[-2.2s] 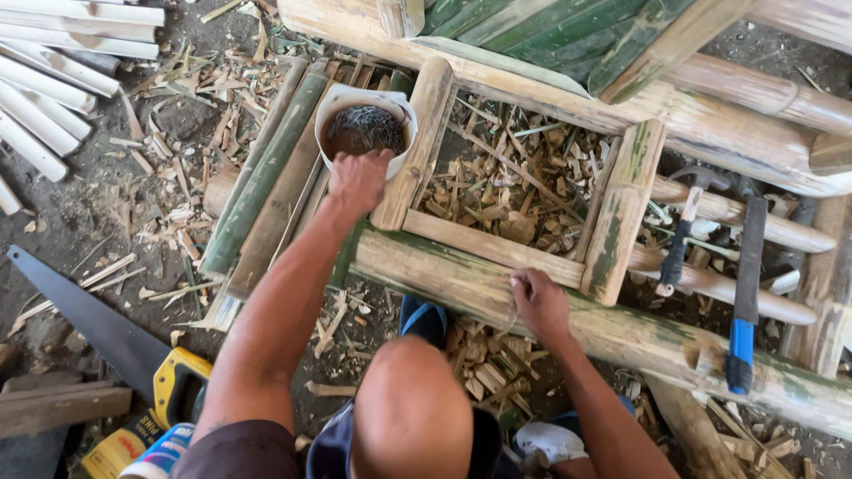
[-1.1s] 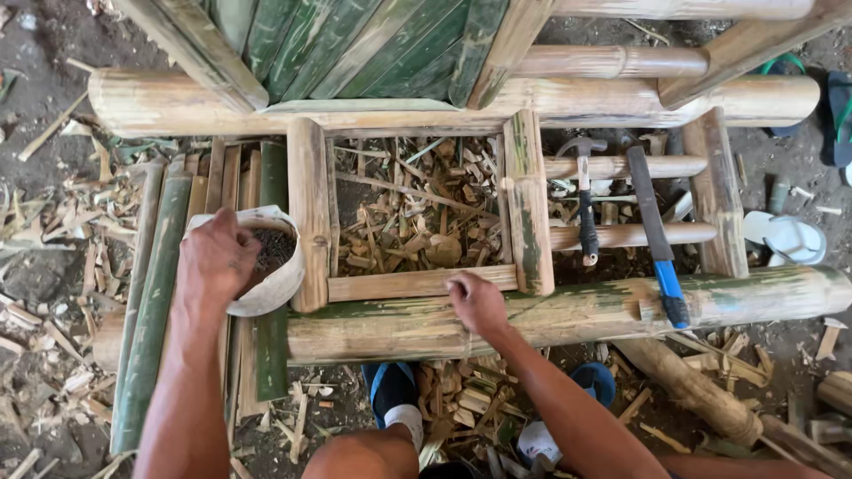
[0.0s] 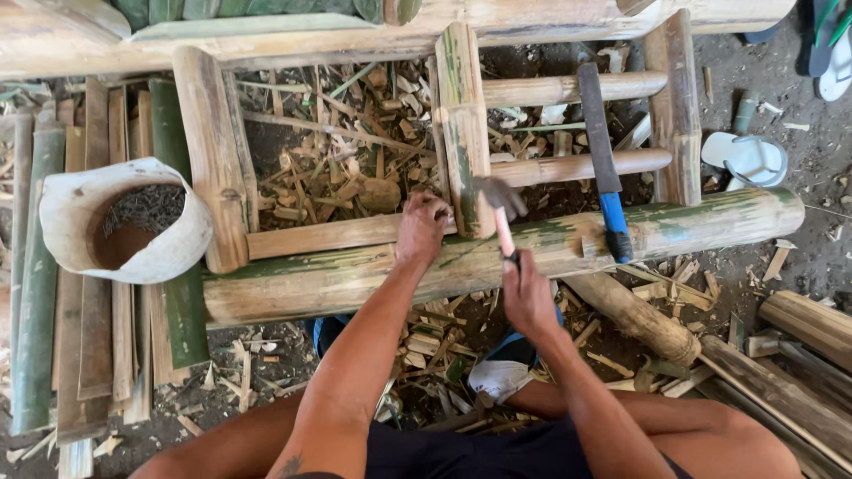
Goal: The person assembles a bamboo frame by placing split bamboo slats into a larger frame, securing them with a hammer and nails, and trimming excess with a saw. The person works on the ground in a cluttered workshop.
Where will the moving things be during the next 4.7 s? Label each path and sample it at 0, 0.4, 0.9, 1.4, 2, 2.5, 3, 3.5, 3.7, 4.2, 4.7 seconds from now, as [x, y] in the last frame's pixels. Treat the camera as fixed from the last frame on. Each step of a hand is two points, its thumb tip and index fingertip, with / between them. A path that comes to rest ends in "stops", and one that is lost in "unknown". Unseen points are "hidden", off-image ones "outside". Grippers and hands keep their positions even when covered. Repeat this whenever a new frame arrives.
claw hammer: [507, 246] [485, 265] [502, 268] [489, 263] [485, 257] [421, 244] [312, 276] [301, 279] [303, 278] [301, 281] [283, 280]
left hand: [450, 222]/[448, 212] [447, 225]/[447, 214] [411, 235]/[403, 205] [412, 235]/[401, 212] [413, 238]/[403, 211] [354, 224]/[364, 196] [171, 191]/[179, 192] [234, 240]/[238, 236] [243, 256]/[241, 251] [247, 251]/[245, 245] [248, 249]/[244, 243]
right hand: [511, 263]/[511, 260] [486, 286]/[494, 279] [502, 290]/[509, 279] [489, 288]/[498, 277] [486, 279]/[493, 273] [428, 265]/[431, 266] [322, 296]/[338, 292] [316, 302]/[328, 293] [314, 300]/[327, 293] [307, 304]/[322, 300] [301, 303]/[311, 292]

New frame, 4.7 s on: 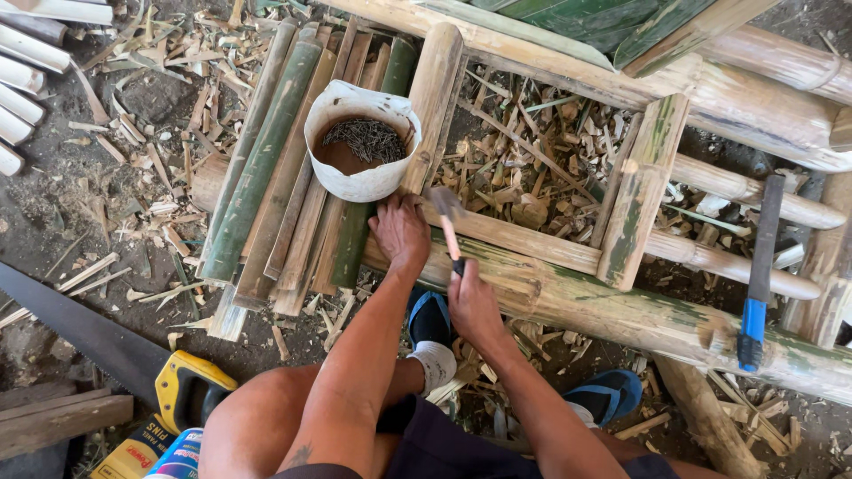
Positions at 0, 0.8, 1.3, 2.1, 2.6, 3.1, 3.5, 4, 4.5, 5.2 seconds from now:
claw hammer: [453, 249] [500, 240] [505, 198] [475, 201] [475, 213] [510, 231] [488, 238] [512, 259] [520, 281] [500, 262]
left hand: [419, 209]/[416, 202] [471, 228]/[474, 214] [506, 243]/[490, 218] [499, 244]/[485, 224] [499, 240]/[485, 220] [418, 158]/[421, 146] [384, 128]/[387, 123] [427, 162]/[426, 160] [457, 224]/[457, 220] [453, 230]/[457, 225]
right hand: [455, 276]/[465, 270] [500, 264]/[505, 263] [520, 208]/[515, 193] [483, 211]/[496, 209] [479, 221]/[498, 216] [505, 249]/[510, 255] [480, 253]/[487, 269] [502, 272]/[502, 281] [515, 305]/[517, 309] [500, 285]/[502, 284]

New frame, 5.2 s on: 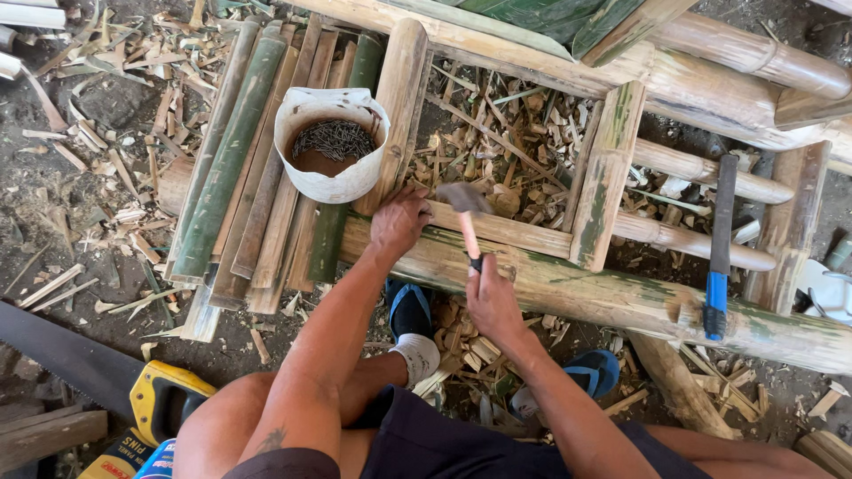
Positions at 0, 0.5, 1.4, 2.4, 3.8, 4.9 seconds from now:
claw hammer: [473, 247] [466, 242] [475, 238] [543, 277] [556, 286] [559, 274]
left hand: [426, 220]/[430, 215] [404, 212]/[419, 182] [377, 132]/[373, 121] [478, 173]/[482, 169] [504, 239]/[487, 231] [496, 220]/[498, 208]
right hand: [474, 270]/[476, 269] [471, 269]/[475, 267] [478, 263]/[485, 262] [538, 298]/[538, 301] [553, 314]/[564, 311] [554, 303]/[565, 302]

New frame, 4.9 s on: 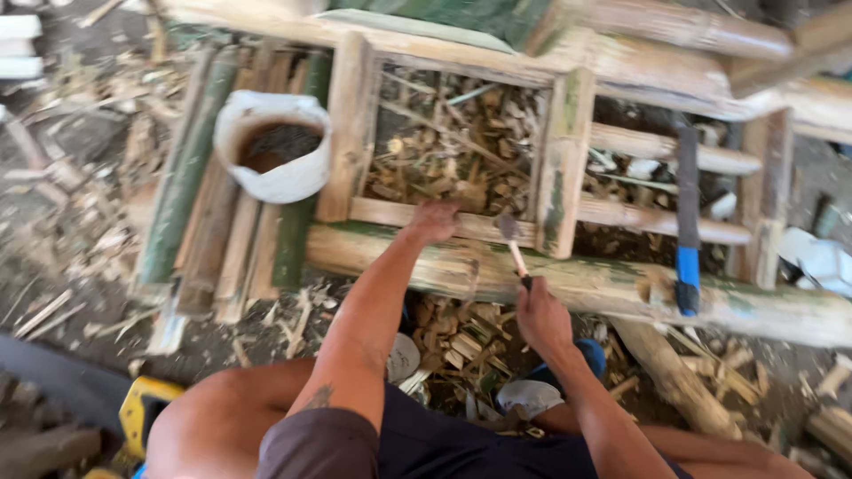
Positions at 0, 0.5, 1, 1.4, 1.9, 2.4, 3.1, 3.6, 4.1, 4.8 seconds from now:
white plastic nail container: [273, 146] [276, 138] [346, 134] [629, 173] stops
claw hammer: [519, 262] [413, 269] [475, 265] [539, 282] [563, 271] [590, 255] [615, 257] stops
split bamboo slat, green outside and pale inside: [188, 170] [188, 170] [188, 170] [188, 170] [188, 170] [188, 170] [188, 170] [194, 169] [203, 123] [481, 208]
left hand: [460, 215]/[462, 204] [311, 199]/[307, 166] [368, 184]/[377, 174] [591, 195]/[611, 194] [559, 184]/[564, 171] [390, 217]/[397, 203] [263, 193]/[263, 184] [189, 204]/[183, 195] [185, 128]/[179, 108] [458, 217]/[469, 186]
right hand: [519, 292]/[532, 290] [417, 299]/[427, 278] [483, 298]/[497, 287] [562, 317]/[573, 307] [578, 300]/[592, 290] [586, 287]/[603, 275] [334, 259]/[335, 243] [297, 269]/[299, 258] [338, 248]/[335, 240] [588, 226]/[604, 227]

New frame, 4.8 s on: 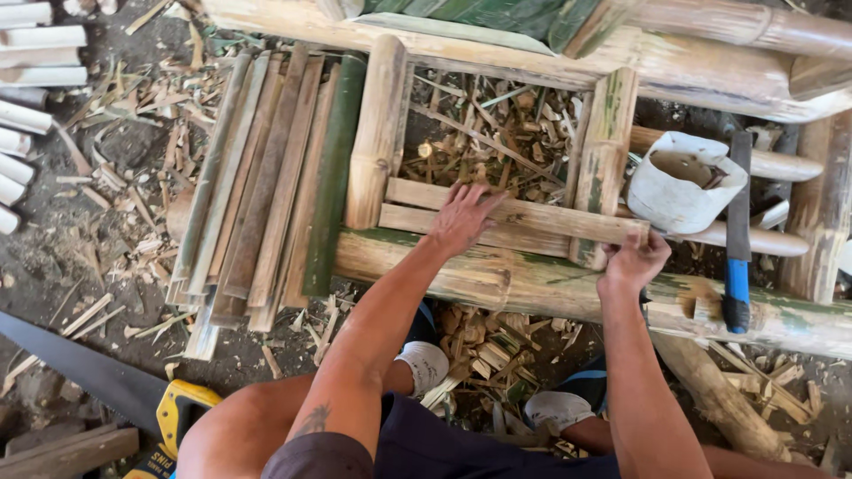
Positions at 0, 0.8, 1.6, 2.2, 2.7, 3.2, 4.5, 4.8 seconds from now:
machete with blue handle: [737, 233] [737, 233] [759, 239] [765, 292] [712, 302] [700, 294] [747, 313] [765, 275]
split bamboo slat, green outside and pale inside: [516, 213] [511, 209] [507, 206] [506, 208] [592, 283] [618, 290] [677, 343] [721, 325]
left hand: [493, 222]/[505, 191] [564, 237]/[564, 203] [566, 234]/[559, 203] [564, 235]/[557, 202] [701, 319]/[683, 290] [692, 325]/[685, 288] [640, 351]/[651, 327] [624, 351]/[639, 331]
right hand: [631, 233]/[648, 234] [629, 243]/[641, 225] [749, 305]/[767, 304] [709, 345]/[705, 349] [691, 363]/[711, 355] [685, 361]/[697, 360] [738, 355]/[752, 356] [725, 352]/[739, 356]

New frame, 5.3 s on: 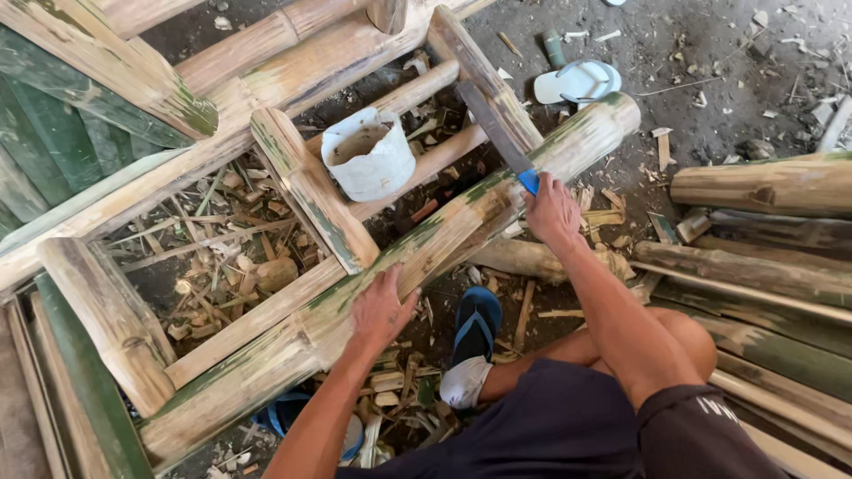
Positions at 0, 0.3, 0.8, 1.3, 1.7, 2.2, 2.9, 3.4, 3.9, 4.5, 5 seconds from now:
white plastic nail container: [367, 154] [367, 154] [367, 154] [367, 154] [367, 154] [367, 154] [382, 158] [360, 154] [162, 292] [154, 272] [203, 249]
claw hammer: [429, 208] [432, 204] [437, 199] [442, 194] [394, 245] [369, 252] [372, 255] [371, 254] [335, 274] [312, 302] [324, 307]
split bamboo slat, green outside and pale inside: [413, 277] [387, 253] [362, 255] [303, 295] [241, 314] [244, 299] stops
left hand: [415, 293]/[398, 265] [404, 261]/[383, 243] [381, 265]/[363, 240] [328, 303]/[301, 277] [264, 302]/[249, 289] [265, 288]/[254, 278] [379, 145]/[377, 142] [384, 170]/[373, 174] [206, 327]/[204, 309] [188, 307]/[192, 293] [202, 246]/[201, 243]
right hand: [524, 193]/[541, 177] [460, 189]/[456, 183] [449, 202]/[438, 187] [447, 206]/[451, 191] [399, 263]/[397, 245] [372, 274]/[378, 248] [372, 274]/[377, 253] [373, 275]/[380, 258] [340, 307]/[345, 287] [322, 331]/[328, 317] [319, 331]/[326, 326]

